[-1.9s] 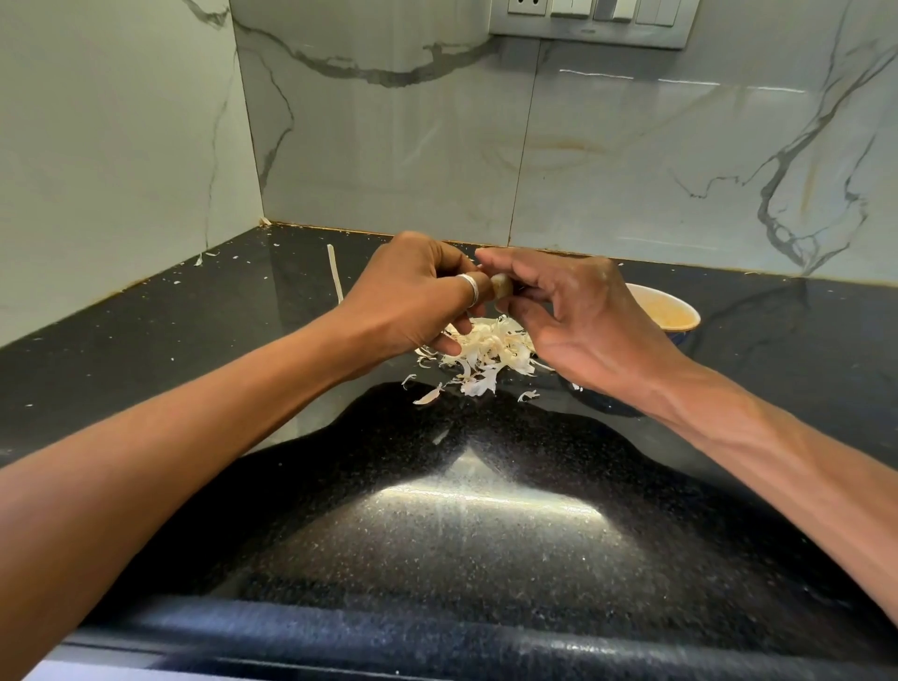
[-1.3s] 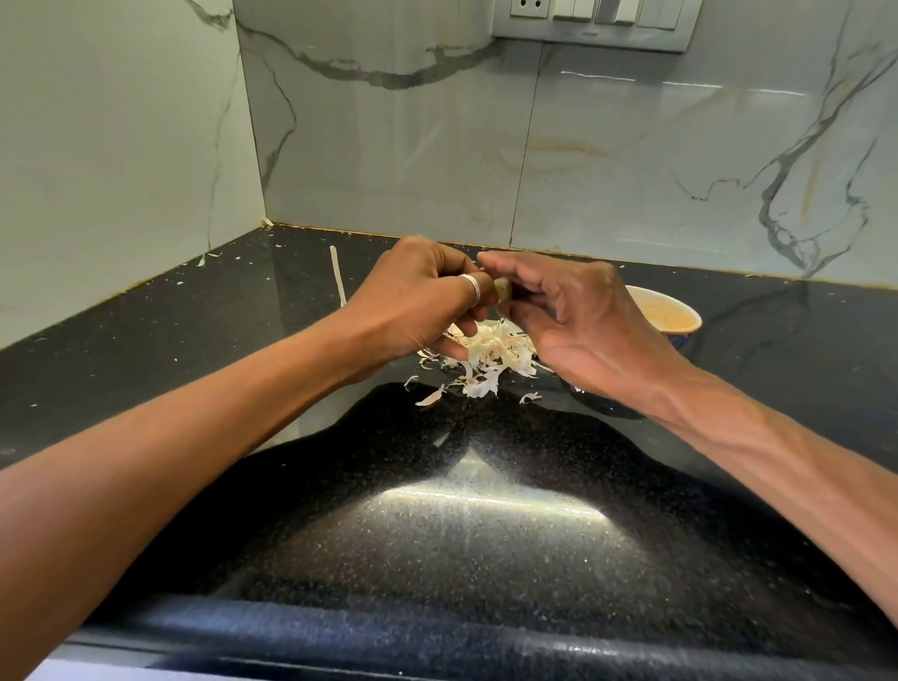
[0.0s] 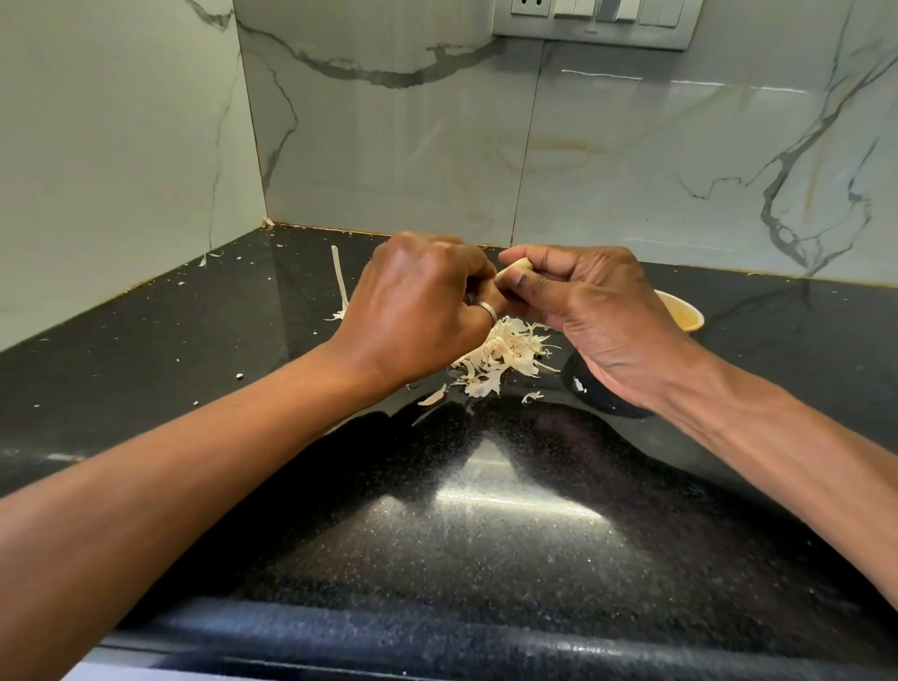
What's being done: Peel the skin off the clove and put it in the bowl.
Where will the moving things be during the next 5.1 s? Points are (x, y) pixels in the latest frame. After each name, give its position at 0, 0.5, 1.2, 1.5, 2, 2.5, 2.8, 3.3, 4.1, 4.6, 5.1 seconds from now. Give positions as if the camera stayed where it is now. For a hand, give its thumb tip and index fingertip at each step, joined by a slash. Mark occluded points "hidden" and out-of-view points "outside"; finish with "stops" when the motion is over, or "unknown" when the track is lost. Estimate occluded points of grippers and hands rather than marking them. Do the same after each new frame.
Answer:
garlic clove: (514, 271) (517, 274) (512, 280) (512, 279) (510, 280) (510, 283) (506, 284) (509, 285) (508, 294) (511, 283) (509, 278)
left hand: (493, 276)/(491, 285) (505, 280)/(507, 280) (492, 290)/(493, 305) (492, 292)/(498, 303) (498, 292)/(497, 306) (488, 298)/(491, 308) (492, 299)/(492, 313) (490, 299)/(490, 312) (499, 291)/(494, 301) (481, 284)/(485, 297) (471, 271)/(483, 276)
right hand: (511, 285)/(503, 258) (512, 292)/(503, 263) (507, 297)/(493, 263) (509, 297)/(493, 263) (507, 295)/(490, 264) (507, 299)/(490, 269) (504, 299)/(488, 270) (505, 298)/(490, 278) (507, 285)/(503, 267) (517, 281)/(510, 268) (517, 277)/(514, 263)

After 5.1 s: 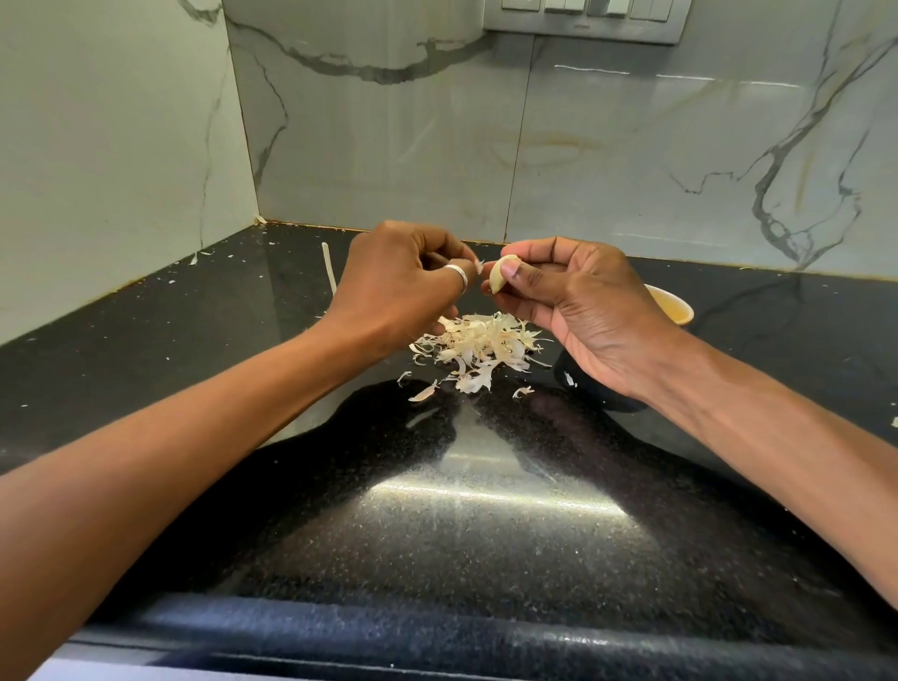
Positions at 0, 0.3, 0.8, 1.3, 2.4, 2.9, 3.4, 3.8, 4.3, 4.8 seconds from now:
left hand: (462, 267)/(474, 272) (475, 261)/(468, 275) (478, 264)/(478, 256) (490, 268)/(485, 276) (477, 266)/(463, 263) (483, 274)/(486, 271) (500, 263)/(496, 271) (491, 276)/(497, 280) (496, 266)/(483, 284) (463, 260)/(461, 261)
right hand: (508, 273)/(505, 259) (507, 272)/(507, 259) (506, 275)/(509, 257) (499, 280)/(507, 256) (502, 286)/(500, 260) (492, 290)/(499, 250) (490, 304)/(491, 266) (483, 303)/(491, 268) (482, 305)/(495, 269) (494, 304)/(505, 261)

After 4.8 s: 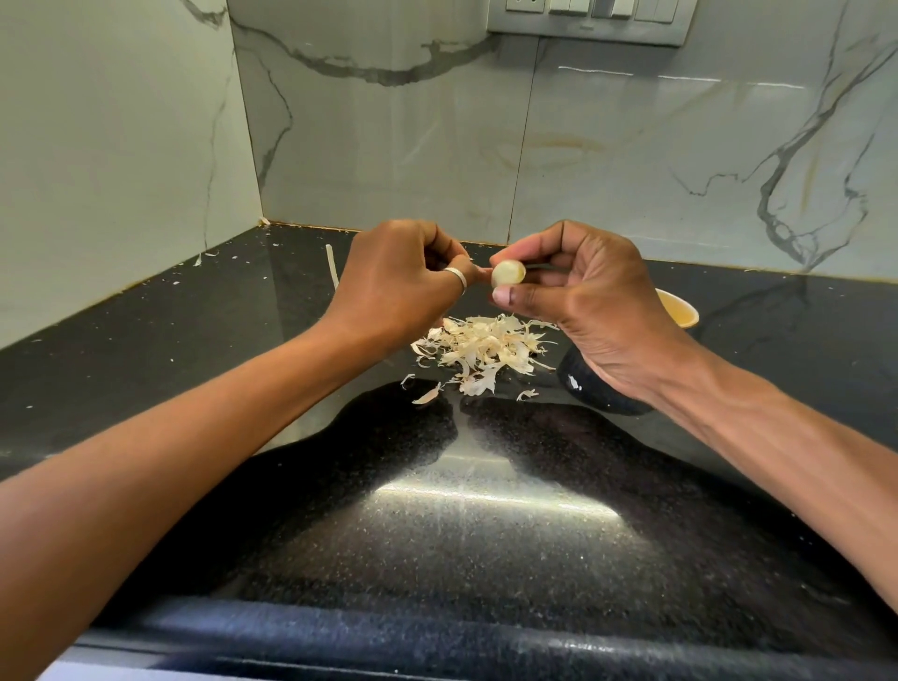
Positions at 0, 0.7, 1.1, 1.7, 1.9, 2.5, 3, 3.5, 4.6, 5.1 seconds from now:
garlic clove: (508, 275) (505, 287) (502, 292) (499, 286) (502, 287) (497, 291) (499, 286) (501, 290) (510, 265) (506, 273)
left hand: (467, 262)/(465, 263) (496, 280)/(498, 274) (497, 276)/(487, 280) (488, 282)/(479, 283) (495, 289)/(485, 287) (507, 291)/(480, 294) (489, 287)/(490, 282) (481, 282)/(486, 288) (497, 281)/(499, 263) (493, 281)/(490, 289)
right hand: (498, 306)/(510, 263) (496, 309)/(493, 266) (499, 308)/(484, 272) (487, 313)/(482, 277) (489, 311)/(485, 278) (502, 295)/(494, 285) (501, 289)/(493, 288) (505, 293)/(497, 283) (522, 271)/(504, 260) (514, 279)/(499, 262)

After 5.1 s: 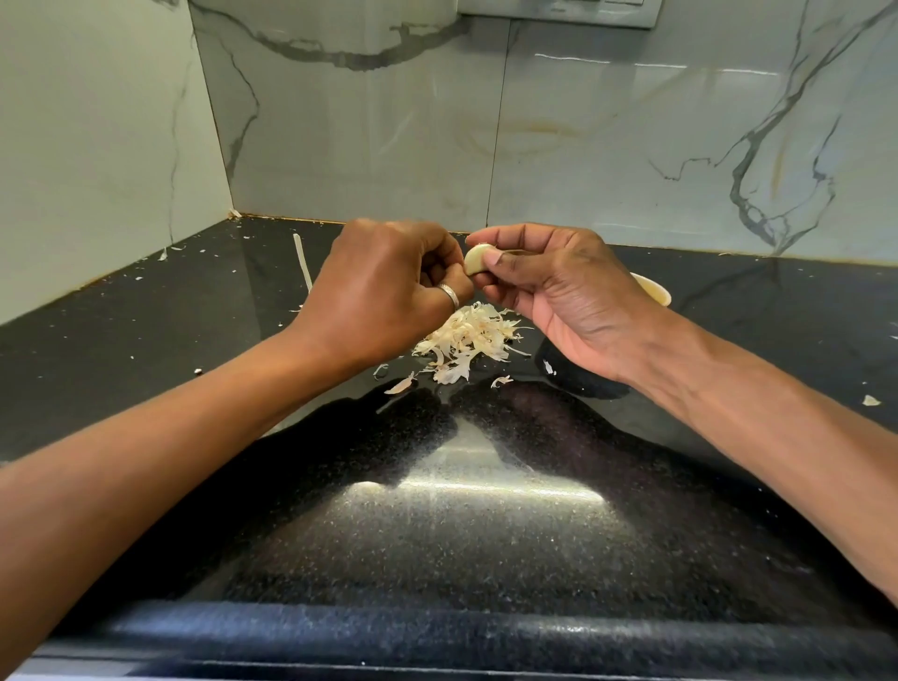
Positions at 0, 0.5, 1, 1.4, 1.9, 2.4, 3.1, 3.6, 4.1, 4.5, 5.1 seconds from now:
garlic clove: (478, 258) (489, 263) (491, 251) (470, 259) (472, 268) (470, 260) (470, 261) (470, 264) (470, 260) (469, 275) (474, 276)
left hand: (464, 266)/(462, 275) (444, 227)/(433, 257) (485, 258)/(482, 235) (462, 245)/(470, 232) (452, 252)/(466, 254) (464, 250)/(465, 254) (459, 252)/(463, 260) (456, 260)/(465, 263) (455, 246)/(459, 250) (457, 260)/(464, 263) (452, 254)/(455, 263)
right hand: (487, 265)/(471, 247) (501, 271)/(455, 255) (497, 256)/(480, 253) (483, 264)/(467, 246) (478, 283)/(465, 269) (473, 285)/(463, 267) (474, 286)/(467, 263) (478, 286)/(469, 267) (479, 280)/(464, 262) (464, 298)/(462, 270) (477, 305)/(466, 269)

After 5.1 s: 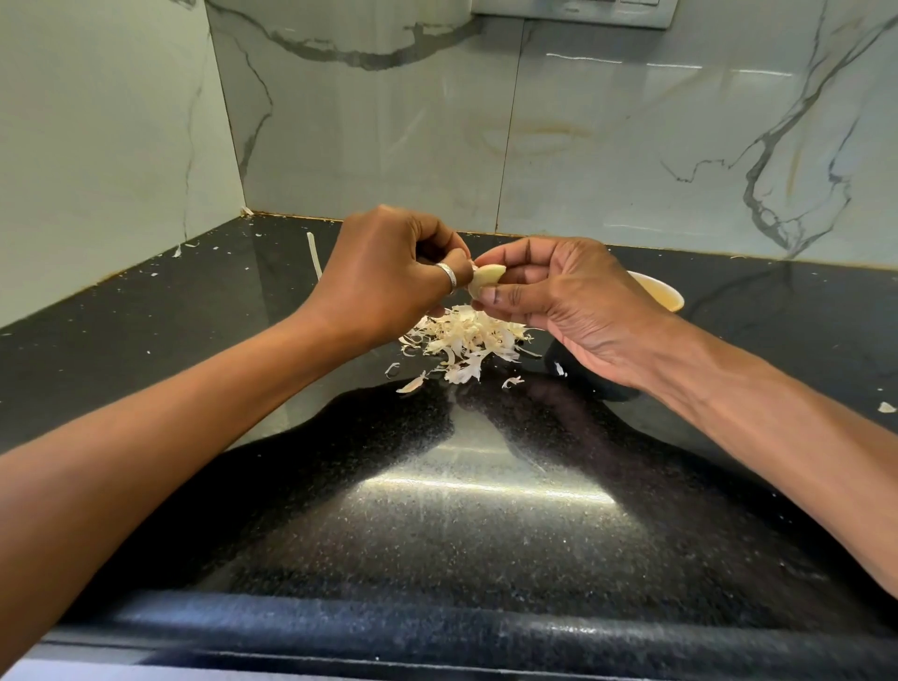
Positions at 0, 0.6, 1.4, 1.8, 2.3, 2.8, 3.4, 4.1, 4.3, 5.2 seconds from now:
garlic clove: (487, 277) (503, 252) (497, 263) (496, 261) (499, 262) (498, 263) (501, 253) (498, 259) (498, 256) (516, 240)
left hand: (465, 254)/(467, 263) (450, 249)/(449, 262) (486, 268)/(486, 259) (464, 236)/(446, 265) (485, 269)/(484, 259) (486, 267)/(483, 267) (441, 249)/(467, 233) (482, 263)/(486, 246) (470, 262)/(470, 256) (467, 268)/(448, 277)
right hand: (489, 305)/(478, 269) (498, 276)/(496, 242) (492, 291)/(490, 264) (495, 282)/(496, 255) (492, 286)/(493, 261) (491, 285)/(496, 264) (502, 273)/(498, 246) (494, 285)/(497, 260) (503, 273)/(505, 251) (514, 247)/(510, 239)

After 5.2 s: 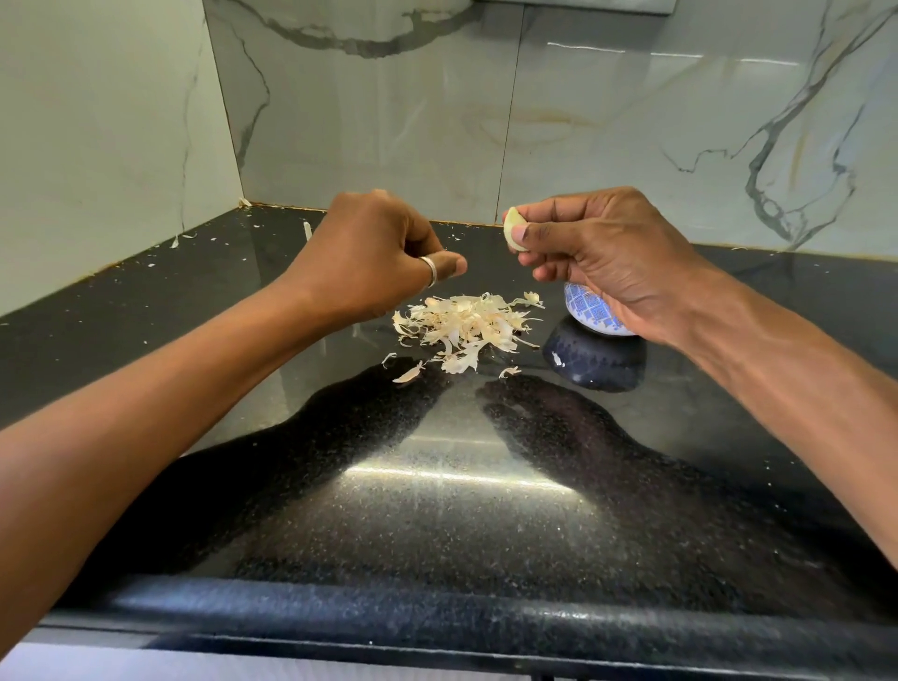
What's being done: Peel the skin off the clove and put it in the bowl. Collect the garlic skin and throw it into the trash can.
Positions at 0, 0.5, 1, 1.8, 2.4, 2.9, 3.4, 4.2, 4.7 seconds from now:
garlic clove: (514, 229) (506, 239) (590, 247) hidden hidden (607, 280) stops
pile of garlic skins: (463, 327) (463, 327) (463, 327) (463, 327) (463, 327) (453, 327) (449, 336) (450, 362) (421, 353)
dry garlic stalk: (307, 232) (307, 232) (307, 232) hidden hidden (383, 266) (433, 282) hidden hidden
left hand: (464, 258)/(446, 267) (465, 272)/(452, 278) (450, 268)/(457, 263) (451, 245)/(435, 257) (366, 197)/(347, 264) (381, 198)/(379, 250) (372, 161)/(394, 235) (370, 201)/(409, 272) (367, 207)/(403, 264)
right hand: (511, 237)/(508, 229) (506, 253)/(513, 238) (581, 233)/(597, 230) (549, 229)/(563, 241) (493, 253)/(498, 281) (474, 250)/(478, 280) (480, 211)/(457, 262) (428, 428)/(443, 274) (372, 370)/(380, 315)

